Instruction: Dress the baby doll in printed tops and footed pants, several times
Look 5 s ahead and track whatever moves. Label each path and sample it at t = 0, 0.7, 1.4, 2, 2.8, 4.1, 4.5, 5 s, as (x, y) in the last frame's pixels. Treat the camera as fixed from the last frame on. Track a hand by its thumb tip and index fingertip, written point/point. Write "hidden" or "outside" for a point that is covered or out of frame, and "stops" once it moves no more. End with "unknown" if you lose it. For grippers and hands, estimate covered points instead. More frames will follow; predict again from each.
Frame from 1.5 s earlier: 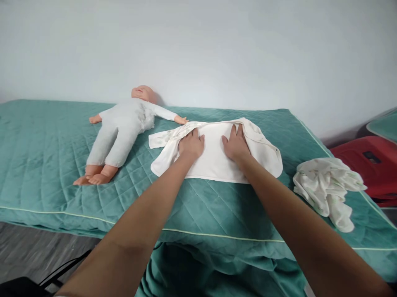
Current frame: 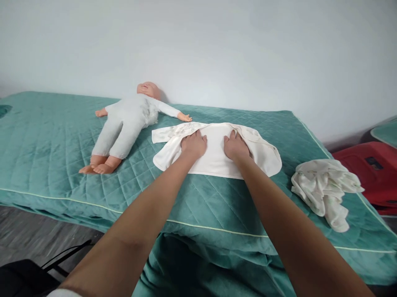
white printed baby top: (215, 150) (213, 150) (218, 150) (220, 148) (218, 153) (219, 152) (211, 152) (195, 149)
left hand: (204, 135)/(198, 130) (163, 157)/(155, 152) (185, 166)/(188, 164) (175, 161)/(179, 158) (177, 159)/(178, 158) (177, 160)/(178, 158) (150, 148)/(152, 143) (119, 114)/(122, 117)
right hand: (227, 135)/(235, 130) (191, 136)/(189, 125) (206, 127)/(202, 126) (186, 141)/(184, 128) (264, 148)/(265, 149) (247, 143)/(243, 136) (245, 144)/(236, 134) (149, 96)/(160, 90)

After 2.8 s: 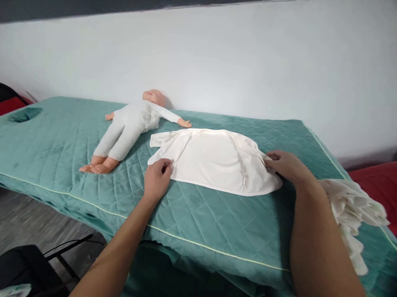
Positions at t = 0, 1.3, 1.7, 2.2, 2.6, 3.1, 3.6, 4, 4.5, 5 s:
baby doll with white cloth body: (136, 117) (136, 117) (136, 117) (136, 116) (152, 116) (224, 146) (223, 150) (227, 144) (228, 143) (231, 143)
white printed baby top: (211, 161) (211, 160) (201, 160) (185, 156) (185, 156) (185, 156) (185, 156) (189, 164) (187, 161) (185, 160)
left hand: (169, 165)/(172, 164) (169, 165)/(172, 163) (142, 152)/(146, 147) (121, 118)/(125, 122) (136, 114)/(148, 123) (212, 148)/(214, 148) (198, 140)/(196, 148) (184, 146)/(188, 142) (176, 134)/(177, 136) (170, 133)/(172, 135)
right hand: (264, 159)/(265, 161) (243, 153)/(240, 146) (239, 154)/(230, 143) (152, 102)/(164, 97) unknown

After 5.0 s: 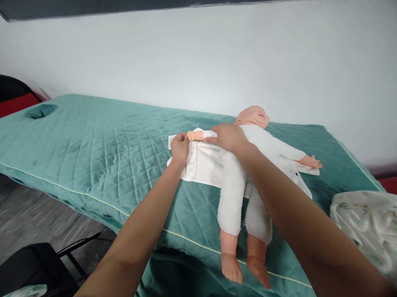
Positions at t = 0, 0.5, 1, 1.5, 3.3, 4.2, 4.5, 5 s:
baby doll with white cloth body: (253, 148) (254, 149) (253, 149) (249, 152) (241, 153) (237, 152) (238, 149) (237, 156)
white printed baby top: (208, 165) (209, 165) (207, 165) (211, 161) (230, 145) (228, 164) (225, 158) (225, 137)
left hand: (190, 136)/(191, 138) (196, 136)/(196, 138) (195, 139)/(194, 138) (198, 143)/(194, 142) (256, 173)/(264, 167) (241, 129)/(235, 130) (232, 124)/(234, 127) (272, 129)/(274, 130)
right hand: (203, 137)/(213, 135) (204, 139)/(213, 136) (206, 137)/(212, 132) (282, 138)/(281, 138) (255, 148)/(254, 139) stops

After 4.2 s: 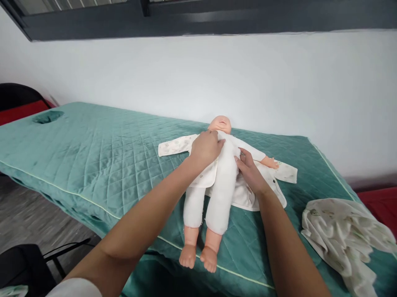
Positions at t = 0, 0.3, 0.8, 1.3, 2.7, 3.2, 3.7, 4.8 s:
baby doll with white cloth body: (220, 158) (221, 156) (221, 162) (216, 157) (212, 155) (211, 153) (212, 159) (212, 162)
white printed baby top: (208, 169) (208, 164) (208, 145) (240, 184) (256, 178) (254, 175) (225, 159) (211, 159)
left hand: (221, 138)/(217, 139) (216, 133)/(218, 136) (250, 139)/(254, 139) (253, 155)/(264, 152) (247, 158)/(249, 158) (245, 157)/(247, 154) (242, 131)/(235, 137) (180, 166)/(184, 162)
right hand: (234, 155)/(236, 147) (234, 156)/(236, 147) (234, 156)/(236, 145) (232, 162)/(229, 152) (304, 146)/(290, 153) (282, 144)/(270, 145) (239, 163)/(231, 144) (246, 162)/(242, 151)

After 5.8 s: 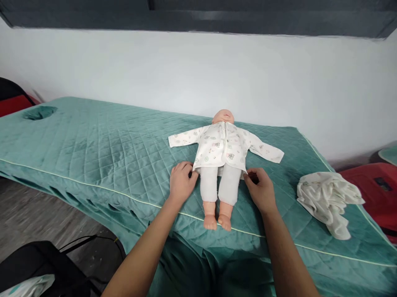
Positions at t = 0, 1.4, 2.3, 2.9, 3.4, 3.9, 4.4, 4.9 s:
baby doll with white cloth body: (222, 150) (224, 143) stops
left hand: (194, 170)/(196, 173) (211, 127)/(216, 128) unknown
right hand: (245, 174)/(245, 173) (243, 130)/(236, 129) (253, 133)/(246, 130) (274, 138)/(275, 135) (276, 138)/(293, 130) (233, 134)/(233, 126) (243, 165)/(252, 155) (252, 167)/(253, 160)

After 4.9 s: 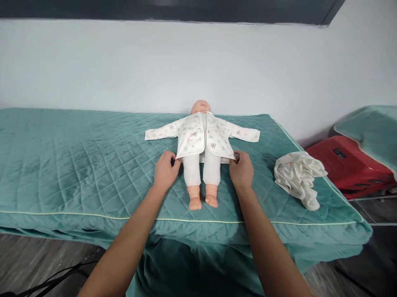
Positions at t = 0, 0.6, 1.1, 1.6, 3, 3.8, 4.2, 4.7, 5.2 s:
white printed footed pants: (298, 175) (298, 175) (298, 175) (294, 175) (173, 203) (197, 201) (156, 209) (177, 191) (186, 208)
left hand: (177, 159)/(177, 160) (171, 136)/(172, 144) (160, 148)/(158, 161) (170, 166)/(165, 180) (171, 146)/(185, 115) (196, 138)/(195, 143) (180, 87)/(177, 91) (169, 113)/(162, 107) (196, 154)/(189, 164)
right hand: (232, 159)/(232, 152) (234, 143)/(232, 150) (250, 167)/(253, 165) (290, 168)/(304, 163) (174, 151)/(177, 140) (226, 113)/(224, 107) (163, 136)/(201, 123) (205, 114)/(234, 118) unknown

